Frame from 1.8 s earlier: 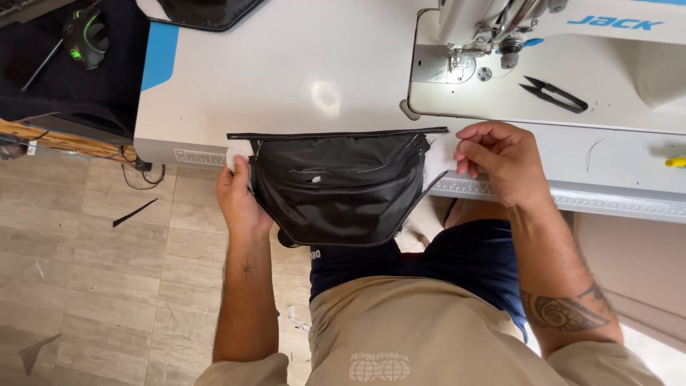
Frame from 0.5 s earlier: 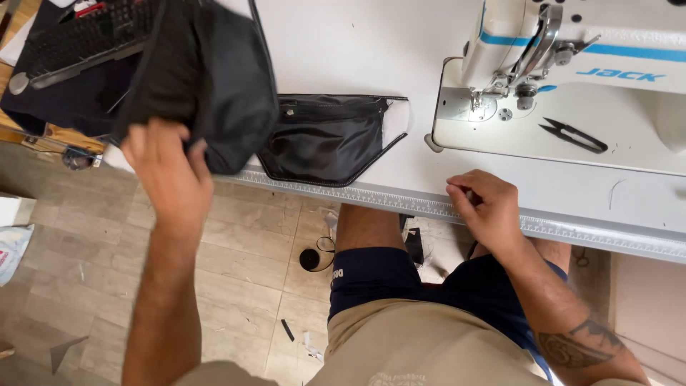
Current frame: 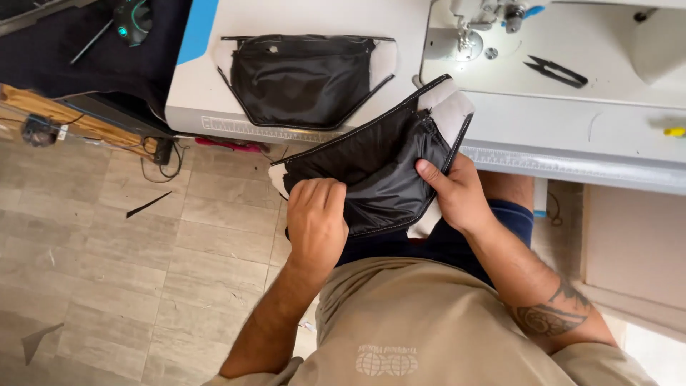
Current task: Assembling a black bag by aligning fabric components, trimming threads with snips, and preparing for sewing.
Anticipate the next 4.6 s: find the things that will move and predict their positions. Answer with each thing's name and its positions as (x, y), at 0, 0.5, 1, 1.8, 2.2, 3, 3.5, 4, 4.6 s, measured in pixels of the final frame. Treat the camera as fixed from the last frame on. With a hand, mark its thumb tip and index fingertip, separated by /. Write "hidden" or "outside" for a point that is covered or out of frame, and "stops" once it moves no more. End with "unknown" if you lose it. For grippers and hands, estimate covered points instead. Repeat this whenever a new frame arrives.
black bag panel with white ends: (302, 80) (302, 80) (302, 80) (302, 80) (307, 80) (82, 108) outside outside outside
black bag panel with white ends: (375, 177) (391, 178) (398, 192) (376, 153) (371, 161) (320, 112) (293, 184) (177, 286) outside
left hand: (336, 193)/(345, 191) (366, 207)/(366, 195) (387, 223)/(388, 210) (320, 93)/(322, 83) (294, 71)/(295, 76) (80, 127)/(76, 136) outside outside outside
right hand: (418, 159)/(414, 163) (432, 173)/(429, 173) (441, 194)/(437, 191) (428, 121)/(418, 119) (402, 91)/(390, 104) outside (148, 67)/(164, 104) outside outside

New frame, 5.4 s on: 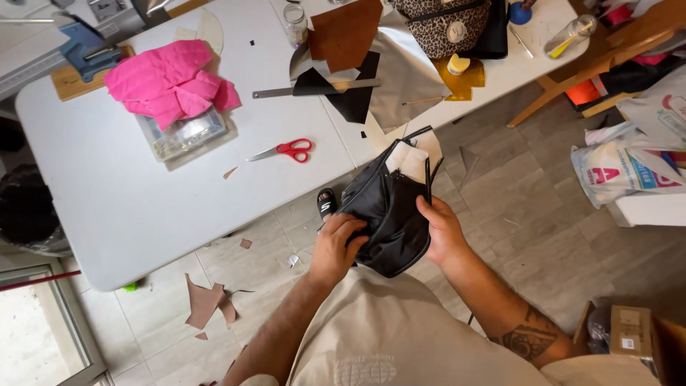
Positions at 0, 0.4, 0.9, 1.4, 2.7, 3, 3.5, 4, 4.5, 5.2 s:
black bag panel with white ends: (381, 193) (368, 93) (385, 30) (388, 21) hidden hidden hidden hidden hidden hidden
black bag panel with white ends: (388, 217) (385, 139) (390, 75) (394, 61) outside stops
pink quilted fabric panel: (159, 73) (159, 73) (159, 73) (159, 73) (159, 73) (159, 73) (167, 82) (146, 101) (61, 134) (277, 170)
left hand: (367, 233)/(364, 227) (357, 122)/(359, 122) (367, 66)/(368, 51) (377, 36)/(381, 36) (291, 119)/(278, 112) (180, 121)/(151, 125) (140, 93)/(105, 108) (118, 121)/(116, 122) (27, 141)/(28, 135) (230, 197)/(234, 195)
right hand: (416, 193)/(410, 202) (401, 89)/(394, 97) (410, 15)/(409, 26) (418, 21)/(414, 29) (463, 3)/outside (363, 119)/(361, 123) (361, 137)/(360, 140) (345, 130)/(344, 132) (353, 130)/(349, 131) (305, 135)/(308, 137)

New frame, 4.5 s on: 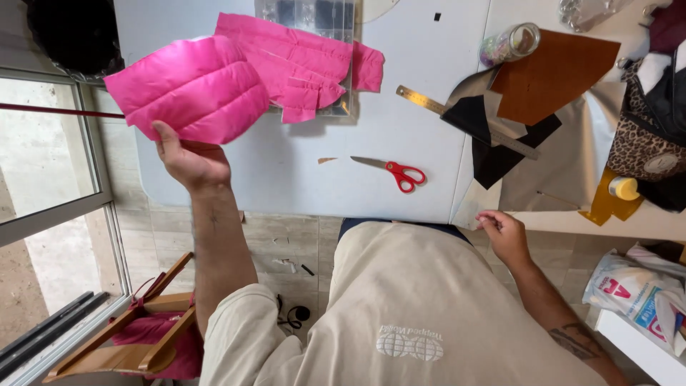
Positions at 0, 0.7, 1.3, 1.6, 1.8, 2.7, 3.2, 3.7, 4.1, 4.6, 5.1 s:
pink quilted fabric panel: (188, 91) (378, 198) (263, 164) (263, 164) (263, 164) (354, 219) (360, 294) outside outside outside outside
left hand: (157, 114)/(157, 98) (319, 202)/(322, 199) (257, 166)/(237, 158) (371, 201)/(371, 174) (347, 181)/(350, 166) (351, 233)/(347, 233) (361, 311)/(355, 315) outside outside outside outside
right hand: (481, 219)/(477, 214) (434, 198)/(434, 197) (423, 212)/(420, 207) (444, 216)/(443, 210) (440, 217)/(438, 210) (387, 231)/(385, 179) (353, 290)/(347, 287) outside outside outside outside

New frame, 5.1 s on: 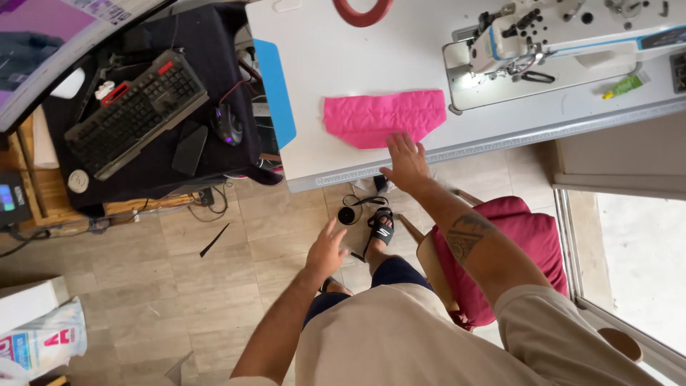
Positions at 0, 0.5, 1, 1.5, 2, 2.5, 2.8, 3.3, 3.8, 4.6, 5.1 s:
round silver logo patch: (78, 180) (78, 180) (78, 180) (78, 180) (78, 180) (76, 172) (77, 183) (288, 330) (368, 358) (531, 348) (590, 315)
left hand: (344, 250)/(343, 229) (263, 325)/(263, 340) outside (172, 349)/(167, 341) (105, 211)/(86, 203) (97, 174)/(75, 168) (101, 184)/(90, 183) (287, 329)/(296, 322) (372, 332)/(380, 338) (521, 316)/(520, 325) (496, 270)/(501, 260)
right hand: (382, 167)/(389, 137) (317, 253)/(312, 240) (217, 349)/(215, 336) (222, 341)/(221, 330) (253, 259)/(252, 251) (287, 307)/(294, 303) (277, 348)/(285, 346) (300, 345)/(311, 334) (376, 352)/(377, 351) (546, 350)/(549, 354) (586, 319)/(594, 317)

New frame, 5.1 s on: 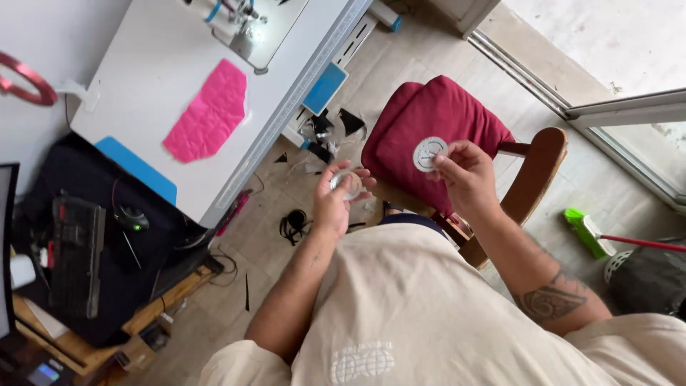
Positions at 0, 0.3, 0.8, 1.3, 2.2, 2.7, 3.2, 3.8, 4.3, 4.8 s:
round silver logo patch: (430, 154) (359, 143) (281, 141) (236, 118) (225, 108) stops
round silver logo patch: (345, 184) (234, 178) (173, 88) stops
green glue tube: outside outside outside outside (259, 58) (203, 72) (212, 79) (276, 80) (348, 83) (391, 56)
small yellow tube cap: outside outside outside outside (237, 78) (159, 89) (165, 77) (192, 75) (207, 74) (209, 73)
left hand: (348, 176)/(347, 164) (237, 170)/(235, 164) (171, 95)/(154, 90) (225, 114)/(226, 112) (232, 76)/(216, 67) (151, 88)/(157, 86) (169, 76)/(185, 86) (221, 73)/(232, 78) (198, 80)/(197, 70) (223, 112)/(219, 112)
right hand: (432, 159)/(441, 152) (363, 145)/(368, 140) (281, 139)/(284, 135) (276, 67)/(280, 61) (230, 67)/(229, 57) (147, 74)/(152, 79) (169, 66)/(162, 63) (244, 71)/(235, 63) (330, 86)/(323, 79) (378, 65)/(373, 61)

